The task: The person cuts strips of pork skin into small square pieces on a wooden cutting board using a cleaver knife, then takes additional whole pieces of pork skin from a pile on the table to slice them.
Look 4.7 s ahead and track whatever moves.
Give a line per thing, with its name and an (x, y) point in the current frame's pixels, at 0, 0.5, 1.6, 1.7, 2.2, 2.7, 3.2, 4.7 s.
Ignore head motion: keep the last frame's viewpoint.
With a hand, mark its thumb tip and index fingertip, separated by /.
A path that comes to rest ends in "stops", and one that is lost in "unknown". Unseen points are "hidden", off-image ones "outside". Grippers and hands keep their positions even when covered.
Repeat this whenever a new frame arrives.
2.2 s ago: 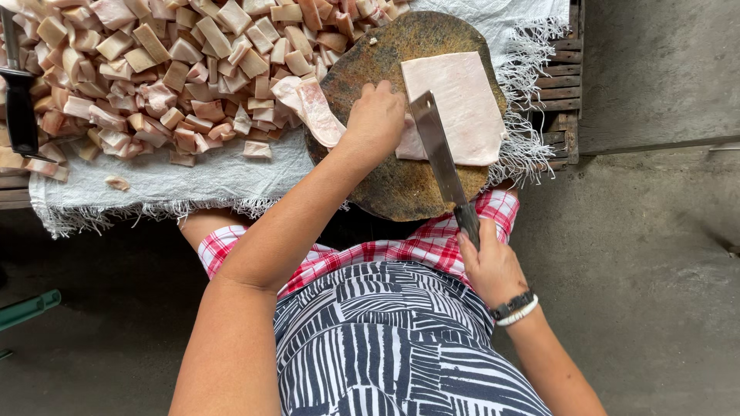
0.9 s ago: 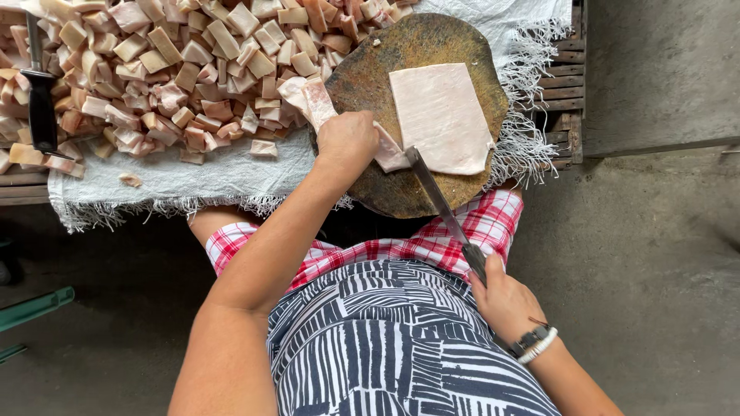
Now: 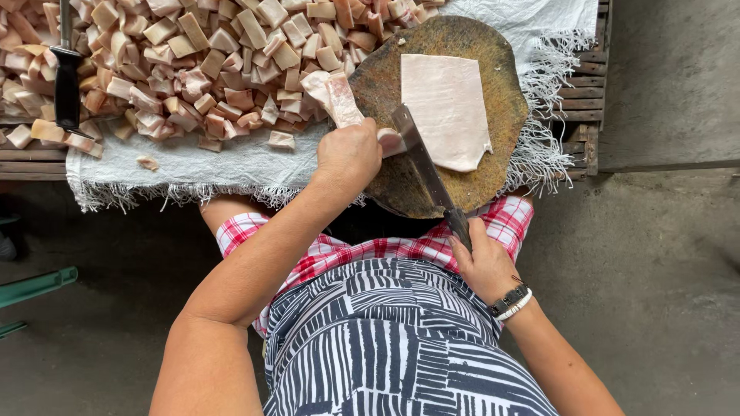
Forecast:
cleaver with black handle: (428, 171) (439, 192) (481, 135) (457, 118) (677, 63) (444, 114) (436, 86) (455, 153)
pork skin slab: (446, 111) (446, 111) (431, 111) (426, 114) (434, 115) (459, 117) (465, 112) (466, 118)
pork skin strip: (390, 142) (388, 145) (330, 111) stops
left hand: (376, 143)/(367, 140) (371, 135)/(362, 135) (409, 140)/(405, 115) (406, 139)/(401, 115) (368, 97)/(362, 73) (409, 90)/(401, 67) (432, 116)/(431, 104) (413, 111)/(406, 105)
right hand: (454, 239)/(466, 230) (462, 259)/(479, 256) (479, 225)/(493, 209) (465, 209)/(480, 192) (550, 162)/(571, 153) (456, 190)/(477, 184) (448, 165)/(468, 162) (474, 227)/(490, 219)

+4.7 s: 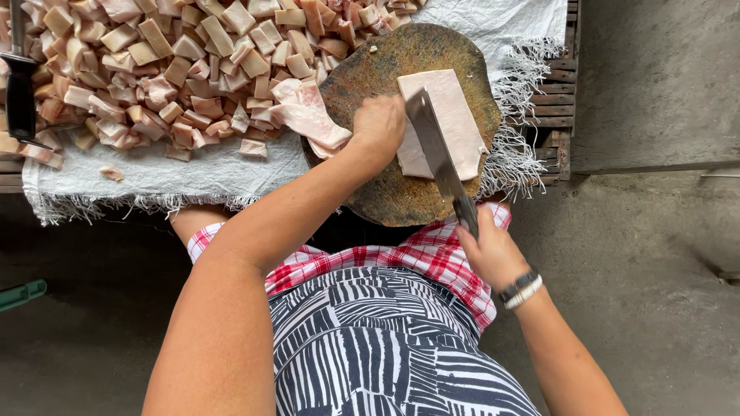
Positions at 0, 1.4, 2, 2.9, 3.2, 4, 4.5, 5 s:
cleaver with black handle: (439, 156) (449, 171) (445, 179) (442, 152) (423, 137) (450, 189) (400, 143) (451, 214)
pork skin slab: (449, 121) (445, 117) (446, 113) (449, 110) (430, 118) stops
pork skin strip: hidden hidden (407, 154) (417, 146) (414, 156) (406, 158) (400, 176) (364, 141)
left hand: (396, 113)/(388, 107) (405, 147)/(396, 126) (397, 138)/(391, 133) (392, 137)/(383, 124) (419, 173)/(414, 168) (389, 158)/(379, 155) (389, 196)/(382, 193) (341, 135)/(334, 138)
right hand: (460, 230)/(476, 221) (478, 244)/(488, 234) (461, 256)/(476, 251) (466, 226)/(481, 216) (450, 211)/(466, 196) (483, 256)/(499, 246) (439, 206)/(453, 196) (491, 279)/(508, 271)

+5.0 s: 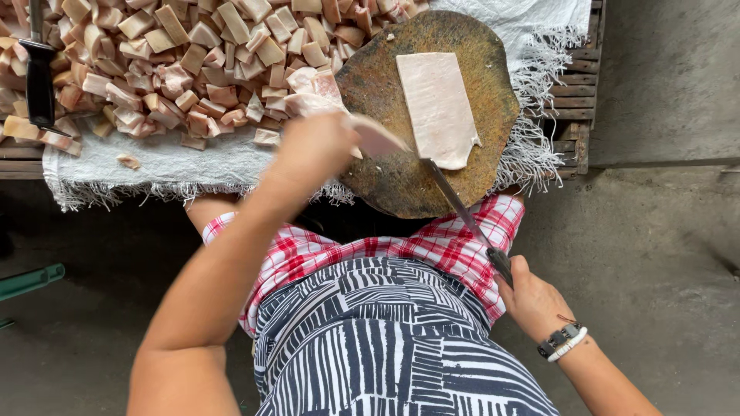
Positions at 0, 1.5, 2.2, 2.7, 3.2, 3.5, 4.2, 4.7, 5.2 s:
cleaver with black handle: (459, 210) (440, 112) (440, 73) (440, 69) (450, 61) (465, 154) (453, 102) (442, 57) (452, 66)
pork skin slab: (437, 109) (437, 109) (434, 96) (433, 96) (435, 99) (440, 96) (443, 99) (437, 94) (444, 93)
pork skin strip: (372, 134) (309, 47) stops
left hand: (349, 127)/(342, 130) (380, 89)/(384, 61) (408, 57)/(406, 50) (408, 59)/(413, 49) (409, 56)/(409, 44) (407, 56)/(411, 47) (407, 60)/(412, 48) (406, 62)/(413, 50) (413, 67)/(421, 50)
right hand: (498, 277)/(515, 269) (456, 182)/(478, 174) (455, 153)/(473, 146) (453, 152)/(472, 144) (469, 142)/(480, 138) (472, 230)/(491, 225) (463, 178)/(480, 179) (457, 132)/(476, 130) (465, 144)/(482, 143)

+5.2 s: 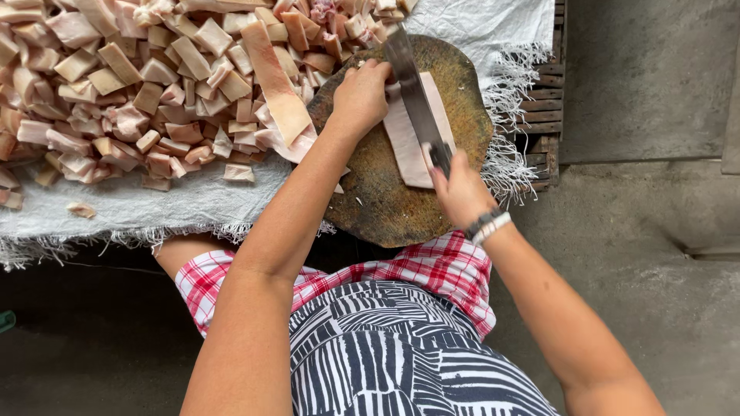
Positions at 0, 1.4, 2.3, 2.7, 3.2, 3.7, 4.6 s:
cleaver with black handle: (416, 98) (438, 184) (424, 164) (435, 200) (404, 134) (442, 216) (439, 213)
pork skin slab: (412, 129) (424, 139) (424, 150) (433, 144) stops
pork skin strip: hidden (396, 150) (386, 146) (387, 162) (390, 180) (385, 169) (376, 174)
left hand: (379, 99)/(385, 83) (399, 125)/(405, 118) (375, 111)/(386, 111) (368, 130)/(382, 135) (391, 178)/(405, 188) (367, 150)/(383, 155) (347, 154)/(363, 158)
right hand: (435, 173)/(452, 170) (463, 254)/(478, 248) (459, 234)/(474, 230) (457, 275)/(471, 272) (428, 205)/(447, 199) (469, 285)/(487, 276) (469, 283)/(488, 274)

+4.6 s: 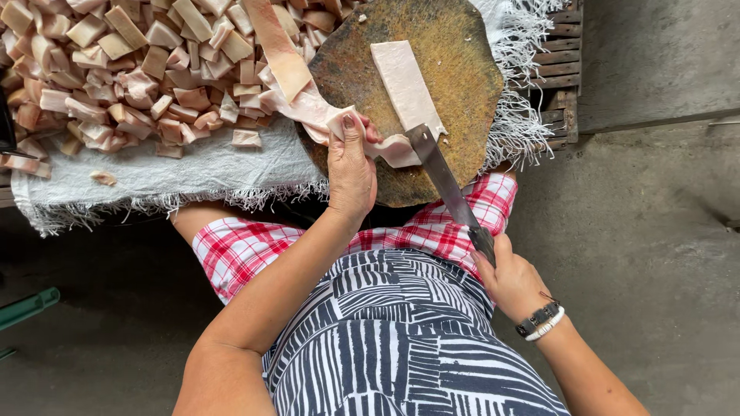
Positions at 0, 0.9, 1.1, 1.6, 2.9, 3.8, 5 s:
cleaver with black handle: (445, 185) (432, 172) (433, 181) (414, 172) (464, 151) (420, 127) (427, 151)
pork skin slab: (407, 89) (407, 89) (407, 89) (407, 89) (414, 85) (437, 84) (437, 84)
pork skin strip: (379, 143) (367, 157) (368, 163) (350, 142) (255, 32) stops
left hand: (345, 119)/(362, 124) (346, 147)/(364, 153) (347, 147)/(366, 156) (308, 106)/(323, 108) (372, 89)/(376, 71) (359, 87)/(354, 69) (387, 119)/(377, 108)
right hand: (475, 257)/(495, 248) (466, 241)/(485, 234) (464, 247)/(485, 240) (452, 233)/(470, 223) (473, 230)/(482, 229) (436, 197)/(456, 187) (447, 224)/(464, 212)

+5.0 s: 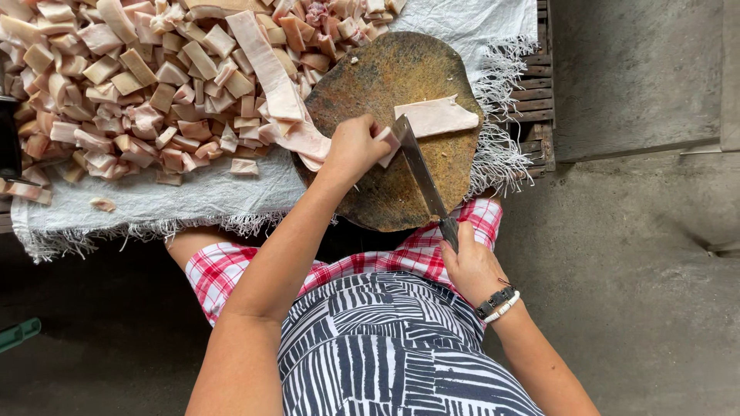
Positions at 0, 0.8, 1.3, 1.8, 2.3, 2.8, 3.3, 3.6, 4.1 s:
cleaver with black handle: (423, 176) (424, 171) (419, 178) (418, 130) (413, 135) (431, 93) (403, 146) (403, 166) (463, 104)
small pork skin piece: (387, 146) (396, 154) (398, 159) (399, 152) (409, 161) (392, 155) (383, 159) (385, 161) hidden
left hand: (385, 147)/(376, 137) (379, 161)/(363, 137) (386, 157)/(384, 152) (383, 149)/(380, 141) (406, 169)/(408, 161) (392, 144)/(404, 139) (345, 130)/(346, 116) (380, 161)/(373, 147) (407, 150)/(416, 120)
right hand: (444, 244)/(459, 233) (434, 233)/(452, 227) (433, 244)/(448, 235) (434, 197)/(448, 195) (426, 203)/(442, 197) (440, 176)/(452, 171) (416, 227)/(434, 214) (420, 236)/(437, 224) (460, 197)/(469, 193)

